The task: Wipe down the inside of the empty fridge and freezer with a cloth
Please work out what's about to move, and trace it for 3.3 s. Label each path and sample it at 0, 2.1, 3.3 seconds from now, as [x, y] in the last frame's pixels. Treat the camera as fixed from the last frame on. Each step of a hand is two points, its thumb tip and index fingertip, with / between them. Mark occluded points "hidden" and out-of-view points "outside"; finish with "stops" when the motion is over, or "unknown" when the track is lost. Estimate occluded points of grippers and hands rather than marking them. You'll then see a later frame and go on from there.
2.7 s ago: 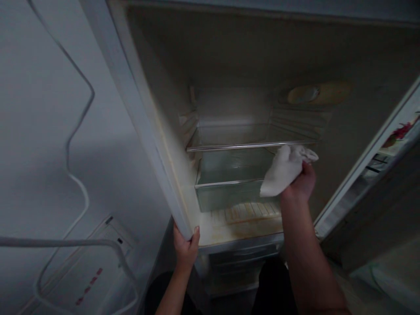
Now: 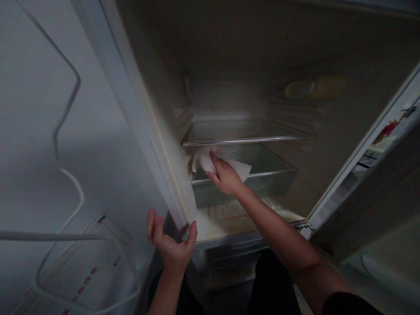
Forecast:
white cleaning cloth: [217, 164] [211, 169] [210, 171]
left hand: [196, 223]/[161, 218] [194, 219]/[179, 213] [203, 231]/[179, 217]
right hand: [209, 169]/[211, 159] [202, 177]/[199, 173] [208, 172]/[206, 178]

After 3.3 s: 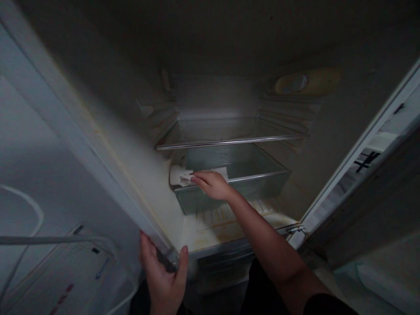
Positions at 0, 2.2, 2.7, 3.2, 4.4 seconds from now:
white cleaning cloth: [195, 177] [242, 196] [192, 188] [197, 164] [244, 162]
left hand: [186, 246]/[157, 233] [225, 301]/[228, 269] [181, 232]/[171, 227] [179, 236]/[171, 236] [181, 235]/[171, 231]
right hand: [192, 178]/[191, 184] [259, 187]/[236, 185] [178, 182]/[179, 172] [190, 156]/[189, 156] [245, 167]/[248, 165]

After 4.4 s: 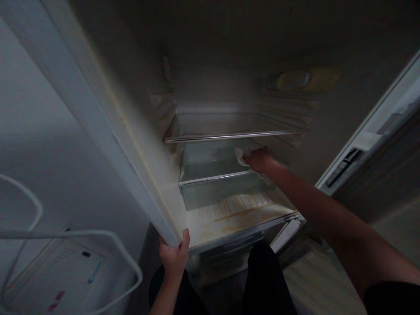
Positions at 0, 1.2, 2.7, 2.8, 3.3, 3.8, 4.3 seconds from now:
white cleaning cloth: [244, 157] [245, 152] [247, 153] [242, 155] [194, 175] [209, 184] [270, 173]
right hand: [245, 161]/[247, 160] [247, 152]/[250, 151] [246, 153]/[254, 152] [239, 157]/[247, 154] [182, 205]/[179, 184] [214, 199]/[209, 184] [259, 188]/[272, 180]

